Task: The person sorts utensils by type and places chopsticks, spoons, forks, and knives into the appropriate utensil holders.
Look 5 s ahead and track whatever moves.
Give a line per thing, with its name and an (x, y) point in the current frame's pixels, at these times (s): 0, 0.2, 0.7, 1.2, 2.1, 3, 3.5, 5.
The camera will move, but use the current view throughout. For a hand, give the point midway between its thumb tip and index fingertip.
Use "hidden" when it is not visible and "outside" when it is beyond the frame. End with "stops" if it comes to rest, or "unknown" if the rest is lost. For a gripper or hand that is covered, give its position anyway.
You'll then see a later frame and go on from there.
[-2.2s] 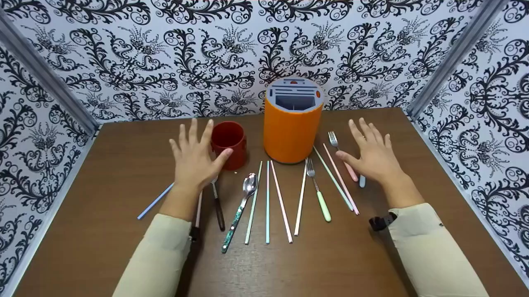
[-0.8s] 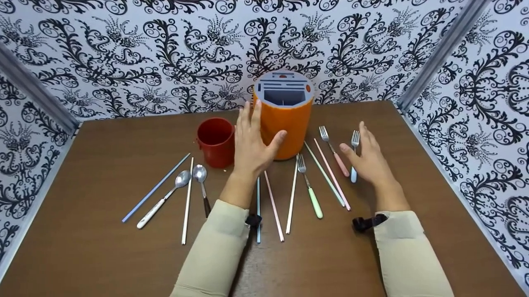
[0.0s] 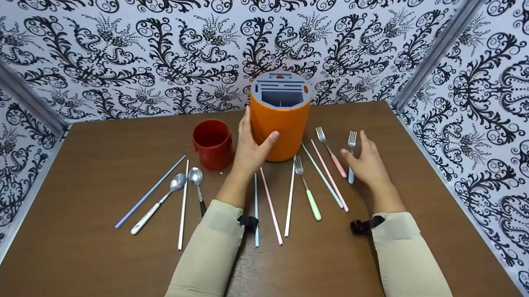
fork with light blue handle: (351, 155) (351, 155) (350, 156) (351, 157) (351, 157) (353, 149) (351, 143) (335, 84)
right hand: (355, 142) (354, 146) (349, 162) (353, 165) (353, 165) (350, 158) (350, 150) (332, 91)

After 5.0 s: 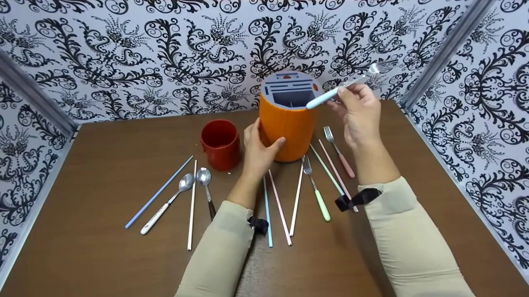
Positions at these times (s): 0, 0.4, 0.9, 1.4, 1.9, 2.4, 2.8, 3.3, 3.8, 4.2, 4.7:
fork with light blue handle: (349, 84) (337, 80) (317, 77) (303, 79) (295, 81) (292, 85) (288, 88) (282, 92) (276, 95) stops
right hand: (342, 90) (331, 85) (307, 87) (298, 90) (293, 93) (292, 96) (291, 96) (290, 99) (300, 104) (315, 119) (329, 131)

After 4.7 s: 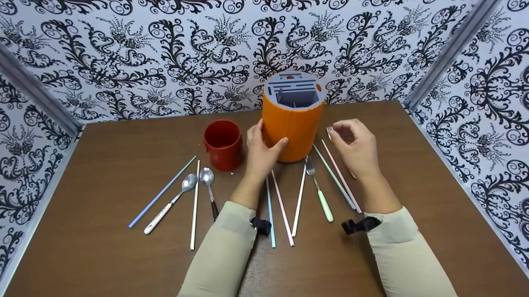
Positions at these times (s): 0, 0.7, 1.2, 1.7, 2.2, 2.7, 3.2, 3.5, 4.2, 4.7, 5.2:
right hand: (333, 131) (337, 137) (339, 139) (343, 141) (346, 143) (347, 150) (346, 156) (346, 159) stops

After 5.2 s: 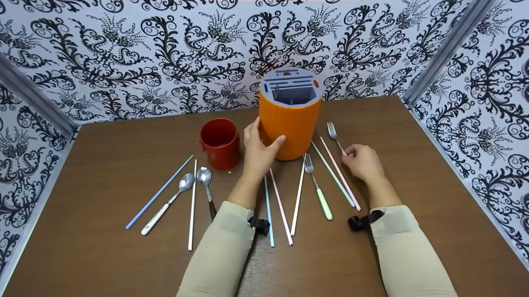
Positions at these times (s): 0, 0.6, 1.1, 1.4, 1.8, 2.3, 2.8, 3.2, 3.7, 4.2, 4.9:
fork with pink handle: (342, 148) (345, 146) (347, 141) (352, 137) (354, 134) (354, 131) (351, 123) (348, 105) (338, 86) (330, 72) (307, 69)
right hand: (346, 158) (347, 153) (346, 151) (350, 145) (353, 141) (353, 138) (348, 128) (344, 114) (332, 98) (323, 83) (300, 80)

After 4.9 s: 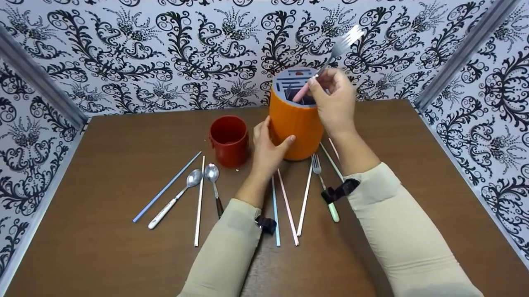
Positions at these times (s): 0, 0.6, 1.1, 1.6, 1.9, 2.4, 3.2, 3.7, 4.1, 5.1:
fork with pink handle: (322, 69) (309, 77) (305, 80) (300, 82) (300, 82) (289, 90) stops
right hand: (314, 80) (304, 86) (303, 89) (300, 91) (300, 92) (300, 93) (299, 97) (309, 102) (318, 107) (329, 134)

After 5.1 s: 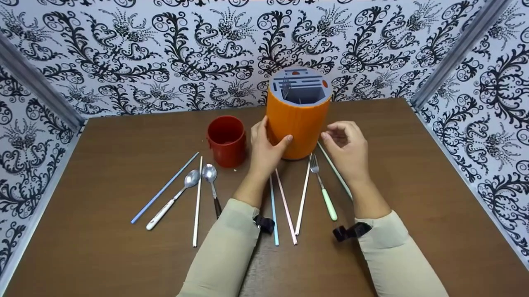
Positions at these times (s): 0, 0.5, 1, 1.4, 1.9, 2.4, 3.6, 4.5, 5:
right hand: (326, 133) (328, 140) (335, 142) (336, 145) (339, 151) (343, 160) (344, 170) (345, 171) (349, 167)

